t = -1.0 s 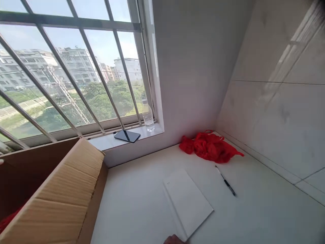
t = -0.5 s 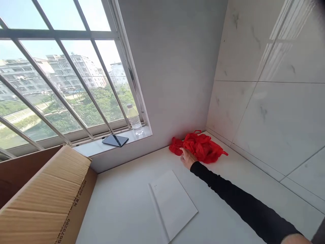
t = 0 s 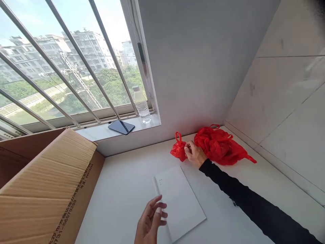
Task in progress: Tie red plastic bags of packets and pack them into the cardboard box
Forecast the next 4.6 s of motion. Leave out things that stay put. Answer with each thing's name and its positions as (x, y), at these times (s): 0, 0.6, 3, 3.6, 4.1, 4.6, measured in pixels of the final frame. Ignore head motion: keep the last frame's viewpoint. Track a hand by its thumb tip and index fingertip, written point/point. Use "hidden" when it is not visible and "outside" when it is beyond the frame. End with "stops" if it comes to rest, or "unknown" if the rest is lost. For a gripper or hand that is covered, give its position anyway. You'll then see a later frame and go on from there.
small red plastic bag of packets: (179, 150) (176, 223) (177, 229) (179, 232) (180, 232) (179, 236)
right hand: (184, 148)/(185, 148) (180, 216)/(174, 208) (183, 214)/(179, 215) (182, 232)/(178, 215) (185, 219)/(184, 222) (190, 230)/(184, 219)

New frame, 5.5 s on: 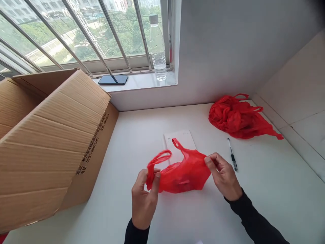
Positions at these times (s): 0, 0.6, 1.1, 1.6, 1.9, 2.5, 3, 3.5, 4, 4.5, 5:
small red plastic bag of packets: (182, 174) (175, 179) (179, 184) (181, 180) (182, 186) (177, 183) (178, 183) (181, 185) (184, 184) (185, 184) (187, 192)
left hand: (160, 175)/(159, 171) (155, 188)/(156, 176) (166, 195)/(168, 184) (161, 179)/(163, 176) (163, 178)/(168, 177) (154, 177)/(161, 172) (158, 182)/(162, 177) (160, 183)/(164, 180) (164, 183)/(168, 172) (170, 189)/(167, 171) (160, 185)/(173, 185)
right hand: (206, 159)/(206, 165) (194, 178)/(189, 181) (196, 187)/(186, 169) (201, 189)/(184, 184) (192, 186)/(187, 180) (185, 176)/(181, 173) (191, 184)/(182, 179) (198, 192)/(186, 187) (205, 185)/(200, 184) (213, 184)/(208, 168) (219, 178)/(214, 181)

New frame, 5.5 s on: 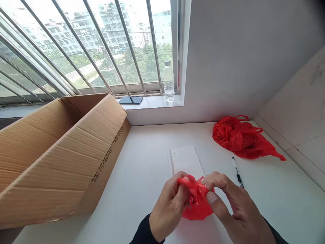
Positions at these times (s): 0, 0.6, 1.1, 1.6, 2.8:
small red plastic bag of packets: (196, 200) (195, 200) (193, 207) (185, 202) (185, 203)
left hand: (191, 181)/(194, 188) (199, 215)/(201, 219) (194, 183)/(194, 206) (185, 179)/(187, 185) (167, 204)/(171, 187)
right hand: (207, 194)/(204, 199) (201, 187)/(200, 191) (200, 186)/(197, 189) (196, 189)/(193, 193) (198, 174)/(199, 178)

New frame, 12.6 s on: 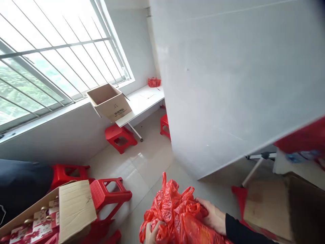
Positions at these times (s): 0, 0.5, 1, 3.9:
bunch of filled red plastic bags: (178, 216) (134, 138) (132, 99) (143, 80)
right hand: (197, 220)/(195, 213) (141, 138)/(142, 136) (135, 99)/(137, 99) (141, 79)/(142, 78)

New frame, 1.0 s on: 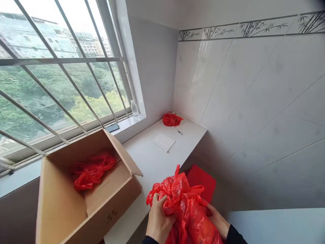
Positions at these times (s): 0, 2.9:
bunch of filled red plastic bags: (183, 207) (167, 118)
right hand: (199, 219)/(195, 207) (164, 116)/(165, 115)

